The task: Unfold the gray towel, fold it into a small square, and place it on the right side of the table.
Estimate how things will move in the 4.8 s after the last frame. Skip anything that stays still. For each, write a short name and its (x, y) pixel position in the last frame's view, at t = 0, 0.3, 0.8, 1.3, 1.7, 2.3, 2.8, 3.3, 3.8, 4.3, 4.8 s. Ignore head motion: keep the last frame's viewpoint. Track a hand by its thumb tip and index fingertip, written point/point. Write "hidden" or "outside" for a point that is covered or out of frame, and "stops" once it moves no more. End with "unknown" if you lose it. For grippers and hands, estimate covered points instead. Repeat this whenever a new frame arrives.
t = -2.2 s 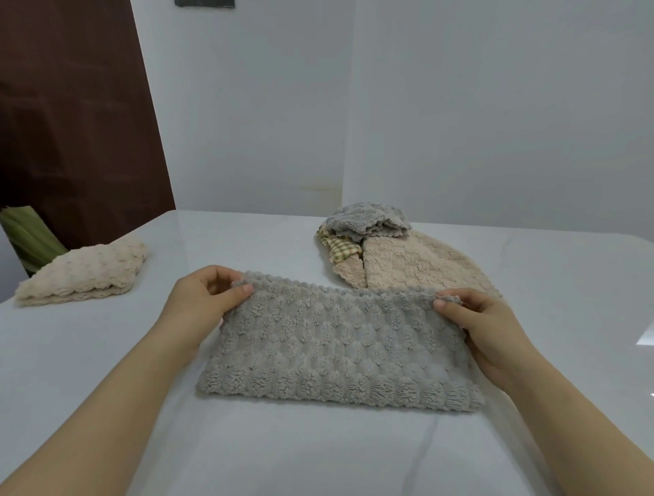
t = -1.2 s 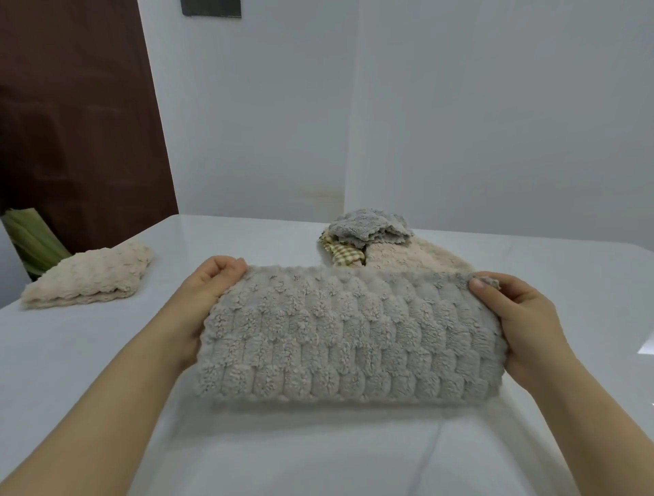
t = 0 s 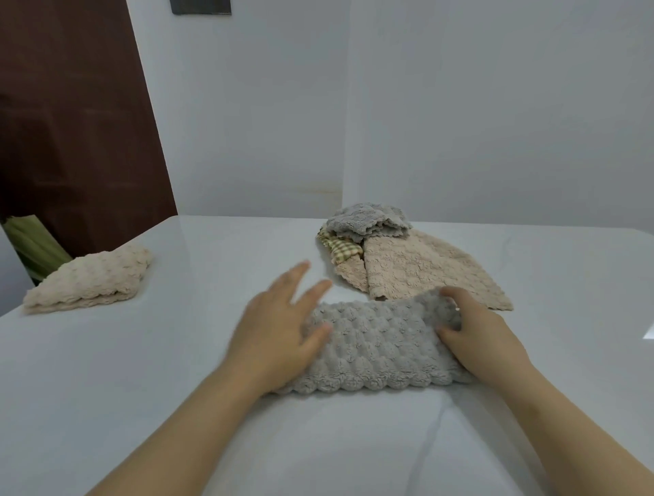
gray textured towel: (370, 346) (372, 345) (377, 339) (375, 342) (368, 345) (339, 346) (329, 360) (326, 353) (327, 364) (321, 359) (329, 392)
left hand: (335, 321)/(330, 267) (370, 356)/(372, 319) (372, 352)/(363, 312) (373, 353)/(362, 313) (347, 353)/(338, 313) (265, 269)/(270, 264) (289, 307)/(287, 304) (279, 297)/(291, 272) (311, 332)/(309, 305) (308, 336)/(258, 300) (295, 343)/(316, 314)
right hand: (441, 321)/(437, 282) (453, 312)/(465, 287) (462, 292)/(466, 296) (441, 308)/(445, 296) (450, 303)/(444, 297) (327, 270)/(319, 281) (291, 333)/(282, 329) (319, 325)/(315, 291) (323, 336)/(323, 305) (336, 327)/(361, 335) (348, 335)/(365, 338)

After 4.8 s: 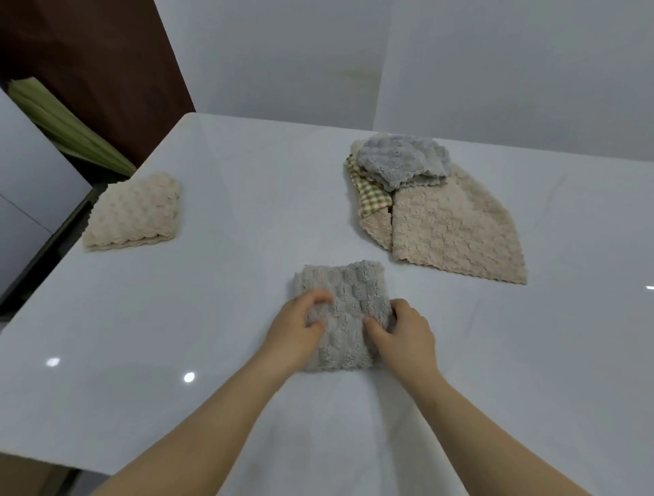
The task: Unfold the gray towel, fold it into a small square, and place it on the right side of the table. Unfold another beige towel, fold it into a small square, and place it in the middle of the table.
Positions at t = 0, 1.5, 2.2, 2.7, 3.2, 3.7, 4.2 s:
gray textured towel: (344, 314) outside outside outside outside stops
left hand: (320, 319)/(339, 297) outside outside outside (639, 301)/(612, 289) (508, 301)/(494, 286) (426, 298)/(434, 261)
right hand: (366, 312)/(380, 311) outside outside outside outside (559, 312)/(538, 290) (477, 278)/(466, 255)

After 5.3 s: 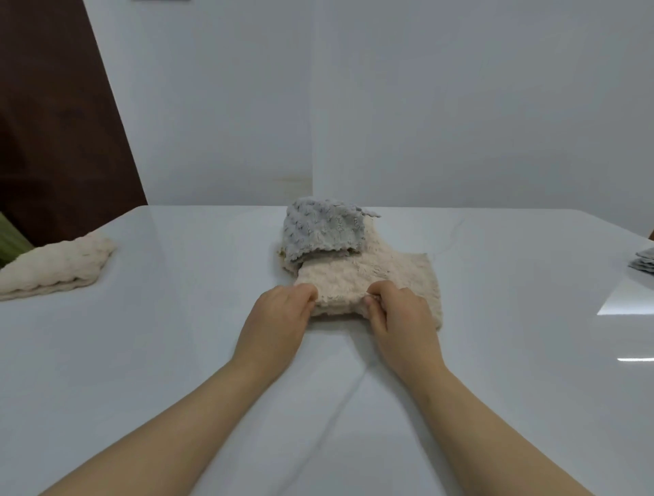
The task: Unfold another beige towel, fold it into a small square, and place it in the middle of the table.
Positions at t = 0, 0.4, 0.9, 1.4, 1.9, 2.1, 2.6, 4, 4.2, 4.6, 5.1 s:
beige textured towel: (368, 278) (384, 267) (360, 264) (344, 262) (314, 276) (330, 304) (340, 308) (319, 295) (315, 298) (308, 336) (316, 348)
crumpled gray towel: (323, 227) (334, 223) (280, 222) (244, 237) stops
left hand: (310, 300)/(311, 305) (333, 252)/(346, 231) (270, 254)/(263, 232) (282, 291)/(298, 270) (232, 277)/(251, 272) (261, 324)/(265, 333) (294, 304)/(298, 286) (266, 265)/(258, 258) (264, 268)/(265, 265) (220, 311)/(243, 292) (225, 295)/(244, 289)
right hand: (367, 293)/(366, 298) (382, 272)/(382, 276) (371, 271)/(371, 275) (367, 276)/(363, 278) (342, 279)/(340, 287) (350, 298)/(355, 278) (364, 301)/(370, 283) (351, 273)/(346, 253) (353, 272)/(352, 259) (334, 320)/(335, 324) (376, 301)/(370, 301)

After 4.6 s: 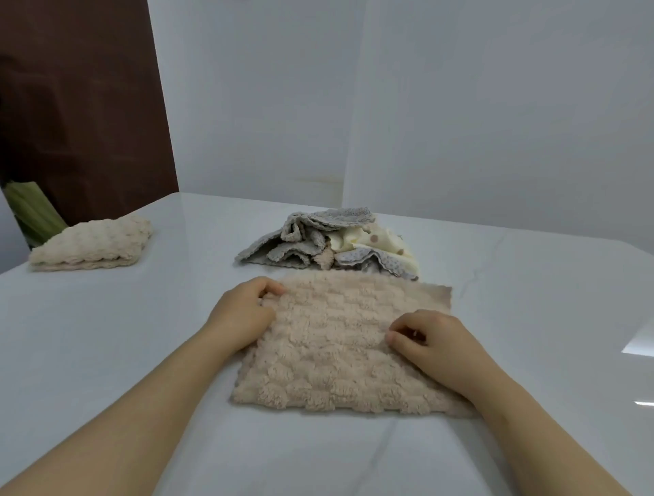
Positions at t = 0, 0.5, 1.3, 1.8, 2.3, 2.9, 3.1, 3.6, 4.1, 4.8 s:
beige textured towel: (347, 343) (352, 356) (347, 341) (347, 342) (350, 335) (347, 361) (348, 362) (356, 339) (352, 348) (352, 354)
left hand: (264, 306)/(287, 290) (269, 290)/(288, 287) (308, 333)/(303, 326) (298, 350)/(286, 338) (287, 305)/(282, 308) (287, 321)/(287, 322) (273, 344)/(280, 313) (271, 283)/(262, 271) (259, 288)/(268, 278) (278, 300)/(270, 296)
right hand: (384, 329)/(382, 333) (423, 314)/(415, 314) (387, 344)/(400, 344) (394, 369)/(401, 357) (413, 323)/(426, 332) (411, 337)/(425, 346) (418, 327)/(426, 333) (452, 289)/(453, 298) (430, 310)/(430, 310) (427, 317)/(428, 319)

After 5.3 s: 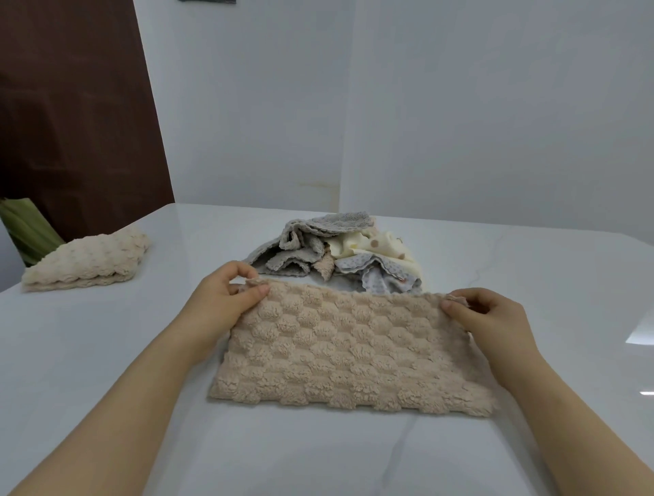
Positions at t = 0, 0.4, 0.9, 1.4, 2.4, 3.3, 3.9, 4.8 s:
beige textured towel: (353, 348) (356, 315) (366, 314) (360, 358) (384, 348) (336, 350) (321, 358) (322, 348)
left hand: (267, 285)/(262, 282) (256, 256)/(249, 252) (242, 246)/(242, 238) (274, 292)/(287, 286) (382, 362)/(371, 319) (309, 312)/(316, 299) (305, 303)/(304, 271) (305, 342)/(269, 292)
right hand: (441, 300)/(442, 299) (470, 268)/(480, 265) (492, 250)/(518, 256) (442, 309)/(466, 277) (454, 306)/(456, 267) (362, 276)/(355, 271) (331, 308)/(319, 286) (335, 344)/(366, 330)

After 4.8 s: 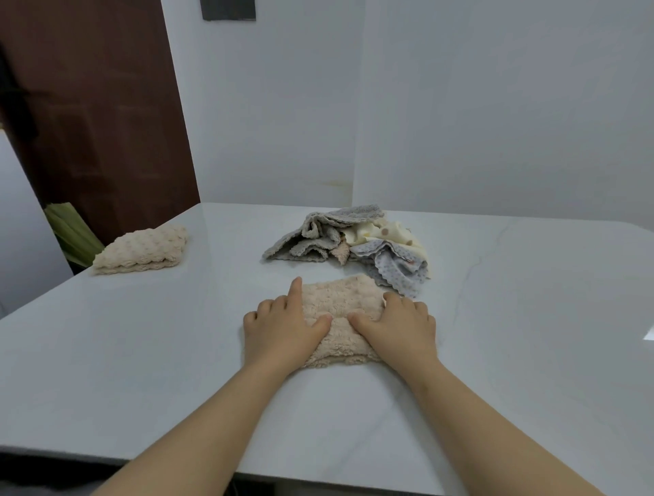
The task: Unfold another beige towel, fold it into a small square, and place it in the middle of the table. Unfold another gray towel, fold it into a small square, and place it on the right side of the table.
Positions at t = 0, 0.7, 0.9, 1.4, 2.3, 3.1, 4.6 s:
beige textured towel: (340, 319) (323, 249) (313, 205) (299, 183) (295, 212) stops
left hand: (327, 309)/(295, 270) (293, 231)/(301, 226) (288, 186)/(295, 177) (278, 167)/(282, 157) (299, 190)/(305, 190) (312, 256)/(320, 251) (337, 237)/(337, 236)
right hand: (352, 311)/(377, 302) (335, 237)/(347, 226) (328, 182)/(335, 177) (312, 164)/(318, 160) (328, 188)/(326, 191) (362, 261)/(356, 256) (378, 252)/(382, 230)

